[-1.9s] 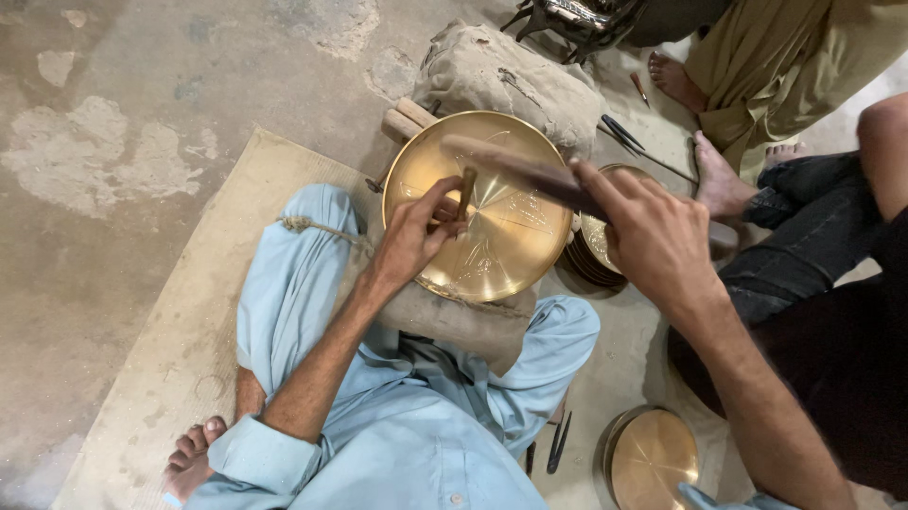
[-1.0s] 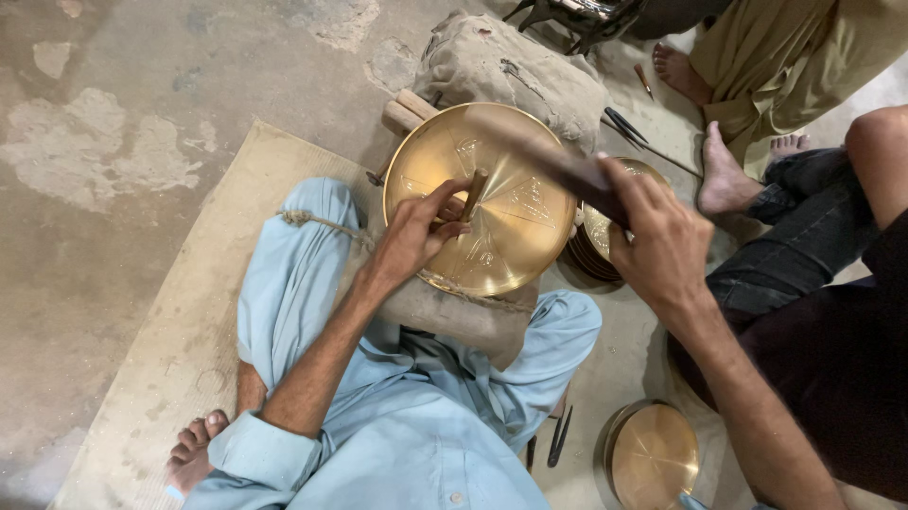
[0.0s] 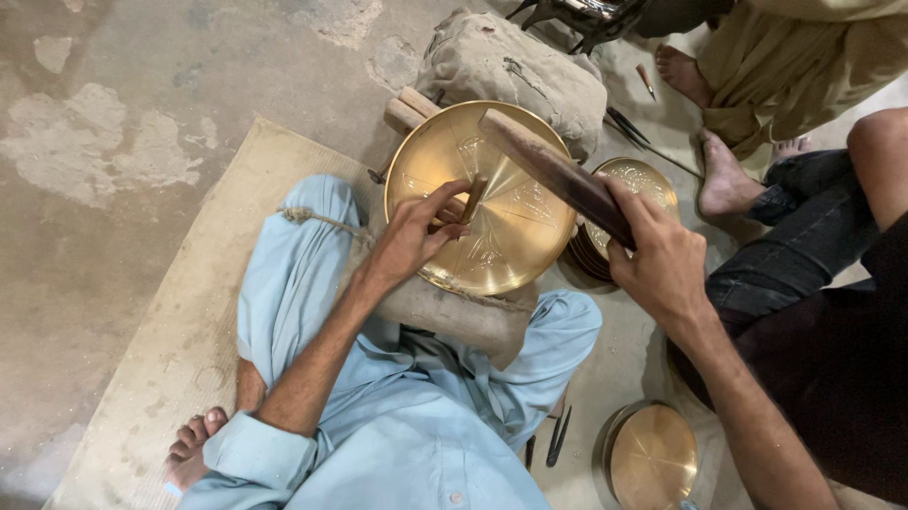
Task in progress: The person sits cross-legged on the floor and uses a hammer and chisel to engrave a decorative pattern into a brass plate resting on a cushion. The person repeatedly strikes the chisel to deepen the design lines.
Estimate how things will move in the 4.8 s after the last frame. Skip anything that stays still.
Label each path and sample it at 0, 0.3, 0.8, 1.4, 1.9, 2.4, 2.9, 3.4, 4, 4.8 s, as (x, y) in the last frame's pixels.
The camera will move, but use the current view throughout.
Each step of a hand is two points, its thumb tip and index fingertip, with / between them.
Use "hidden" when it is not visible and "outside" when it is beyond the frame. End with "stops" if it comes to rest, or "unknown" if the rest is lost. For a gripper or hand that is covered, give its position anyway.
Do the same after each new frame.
left hand: (468, 230)/(474, 183) (469, 232)/(474, 186) (463, 235)/(473, 186) (467, 235)/(471, 190) (465, 233)/(473, 188) (463, 236)/(469, 191) (462, 239)/(467, 194) (460, 241)/(468, 196) (459, 241)/(467, 197) (461, 248)/(462, 199)
right hand: (614, 243)/(610, 172) (620, 234)/(622, 162) (619, 236)/(599, 167) (621, 237)/(604, 167) (621, 225)/(604, 160) (615, 227)/(596, 168) (621, 235)/(592, 175) (620, 238)/(592, 180) (609, 231)/(598, 168) (603, 230)/(603, 164)

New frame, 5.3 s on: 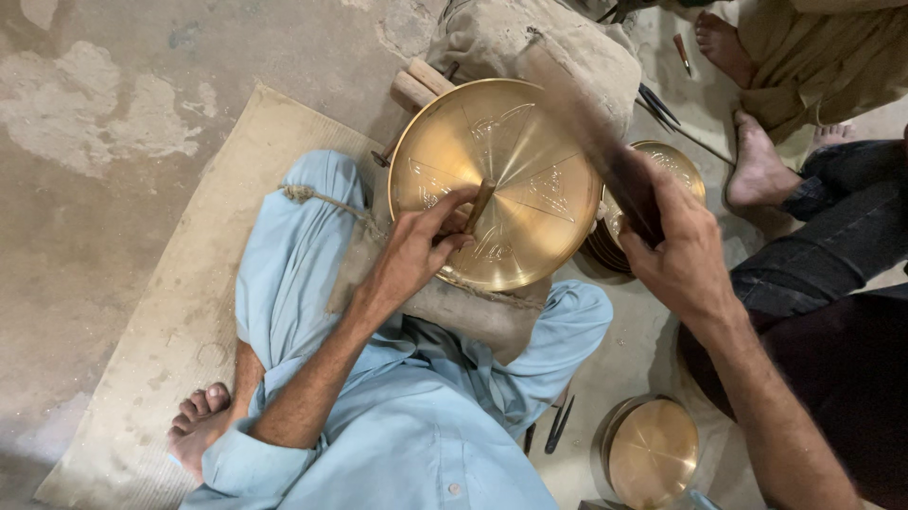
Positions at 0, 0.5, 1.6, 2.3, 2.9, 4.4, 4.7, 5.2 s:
wooden hammer stick: (610, 159) (602, 165) (593, 148) (598, 188) (590, 175) (615, 202) (620, 205) (593, 188)
small metal chisel: (478, 210) (473, 208) (468, 209) (460, 214) (455, 216) (450, 147) (471, 151) (478, 153)
left hand: (469, 240)/(477, 187) (470, 242)/(471, 187) (468, 246)/(460, 192) (466, 251)/(446, 199) (466, 252)/(445, 210) (455, 185)/(446, 120) (465, 186)/(473, 129) (466, 184)/(481, 129)
right hand: (630, 225)/(623, 154) (622, 226)/(623, 154) (614, 215)/(598, 145) (631, 213)/(592, 154) (621, 201)/(587, 141) (614, 260)/(644, 215) (604, 263)/(646, 214) (598, 249)/(620, 182)

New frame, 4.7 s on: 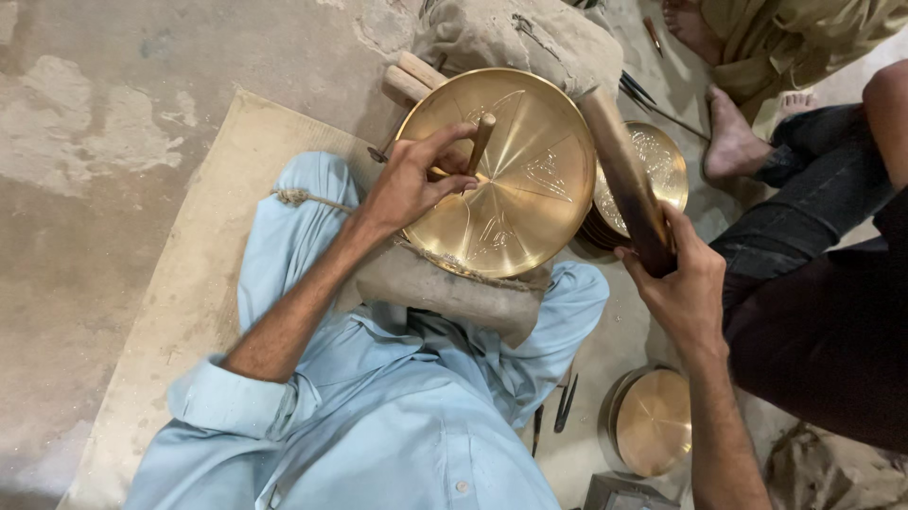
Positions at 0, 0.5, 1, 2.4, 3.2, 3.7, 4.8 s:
wooden hammer stick: (631, 191) (605, 177) (622, 140) (614, 191) (633, 242) (623, 261) (579, 297)
small metal chisel: (478, 147) (485, 149) (484, 150) (499, 163) (501, 166) (502, 174) (506, 193)
left hand: (474, 183)/(480, 125) (475, 180)/(487, 125) (475, 181)/(485, 126) (481, 190)/(503, 142) (475, 190)/(507, 146) (476, 199)/(510, 155) (474, 203)/(515, 176)
right hand: (618, 249)/(658, 199) (612, 237)/(633, 170) (630, 223)/(641, 138) (626, 248)/(652, 185) (604, 255)/(648, 206) (587, 271)/(636, 236) (538, 318)/(587, 275)

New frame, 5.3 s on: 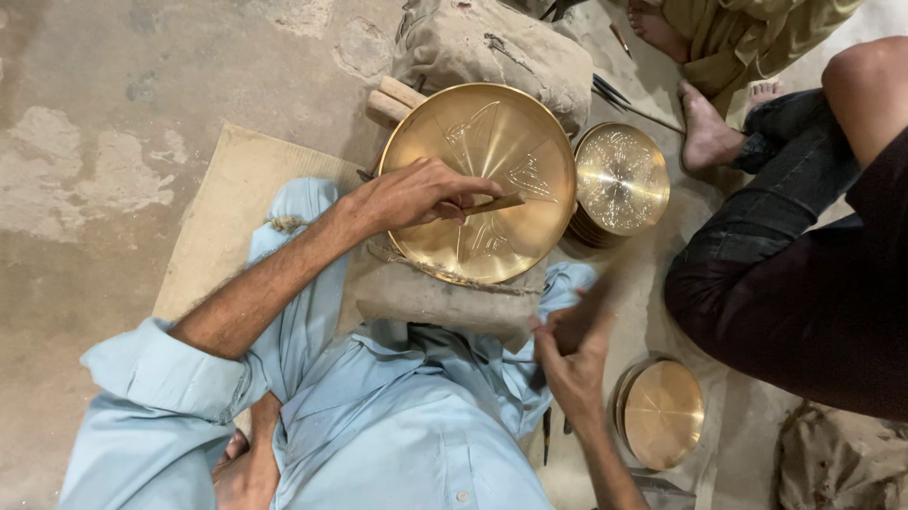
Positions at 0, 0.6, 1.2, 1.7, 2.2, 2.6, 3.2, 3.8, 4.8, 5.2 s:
wooden hammer stick: (585, 312) (578, 317) (567, 324) (554, 334) (543, 335) (566, 329) (548, 329) (641, 257) (538, 150) (540, 130)
small metal chisel: (492, 205) (489, 208) (490, 217) (487, 219) (482, 222) (479, 223) (481, 224) (413, 159) stops
left hand: (460, 215)/(501, 186) (458, 220)/(500, 188) (457, 220)/(503, 201) (455, 227)/(499, 206) (448, 221)/(496, 208) (446, 219)/(492, 206) (450, 221)/(492, 205) (424, 200)/(405, 138) (420, 201)/(413, 154) (417, 200)/(408, 156)
right hand: (534, 325)/(573, 290) (534, 332)/(569, 301) (524, 338)/(559, 307) (515, 347)/(552, 312) (507, 344)/(539, 314) (513, 342)/(542, 321) (502, 353)/(527, 325) (525, 291)/(544, 269) (569, 188)/(554, 119) (580, 181)/(556, 112)

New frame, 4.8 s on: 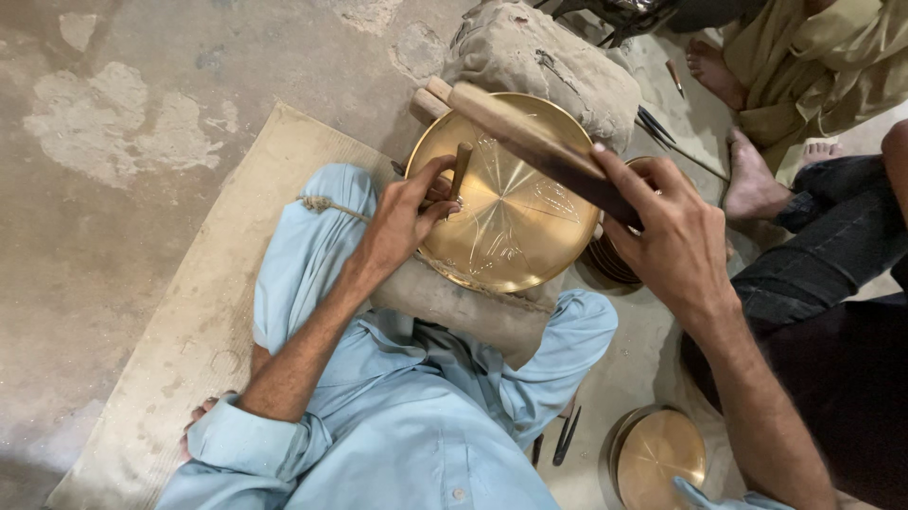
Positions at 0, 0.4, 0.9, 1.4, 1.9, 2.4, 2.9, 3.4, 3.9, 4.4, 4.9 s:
wooden hammer stick: (582, 173) (586, 155) (586, 148) (579, 133) (564, 135) (572, 133) (558, 136) (553, 119) (572, 143) (589, 146) (585, 152)
small metal chisel: (458, 174) (456, 171) (454, 174) (445, 176) (440, 179) (437, 183) (435, 186) (432, 187) (429, 192) (428, 198) (426, 204)
left hand: (459, 206)/(461, 160) (457, 205)/(456, 162) (455, 206)/(449, 163) (452, 206)/(439, 166) (448, 207)/(432, 168) (447, 210)/(428, 166) (447, 212)/(427, 172) (446, 214)/(425, 175) (446, 216)/(425, 182) (450, 217)/(424, 197) (450, 221)/(422, 202)
right hand: (607, 214)/(603, 145) (618, 210)/(605, 140) (612, 195)/(597, 130) (605, 181)/(586, 108) (586, 171)/(563, 96) (603, 166)/(577, 94) (585, 159)/(548, 111) (582, 158)/(556, 93) (583, 147)/(545, 100) (584, 149)/(533, 115) (571, 156)/(519, 116)

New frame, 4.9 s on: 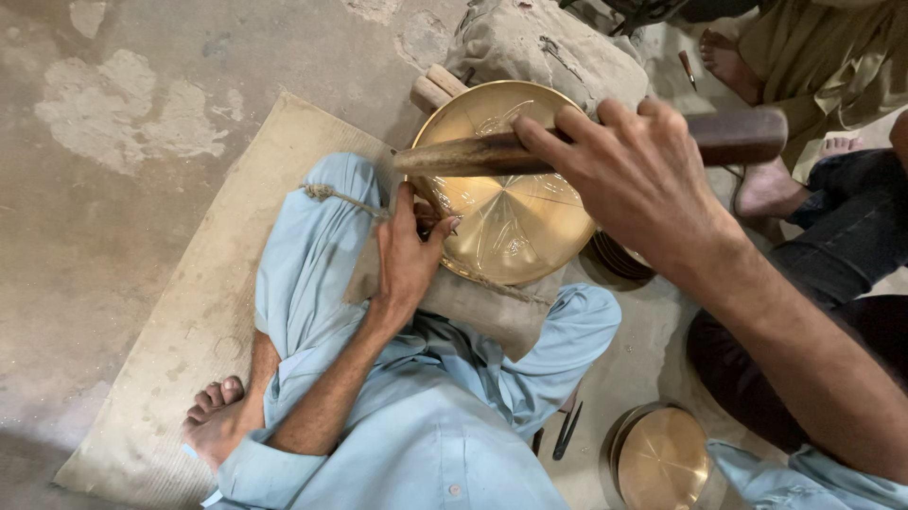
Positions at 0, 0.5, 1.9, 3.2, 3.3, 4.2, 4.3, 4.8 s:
wooden hammer stick: (590, 147) (550, 137) (547, 148) (587, 153) (572, 142) (617, 168) (591, 156) (605, 164)
small metal chisel: (430, 198) (431, 206) (433, 213) (444, 212) (447, 209) (462, 202) stops
left hand: (454, 216)/(425, 196) (457, 221)/(427, 199) (464, 232)/(426, 207) (471, 236)/(439, 204) (474, 234)/(441, 196) (475, 229)/(455, 207) stops
right hand: (576, 152)/(524, 110) (573, 153)/(518, 112) (555, 162)/(504, 118) (591, 154)/(541, 117) (593, 159)/(561, 103) (617, 171)/(566, 127) (614, 177)/(576, 115) (630, 180)/(573, 119)

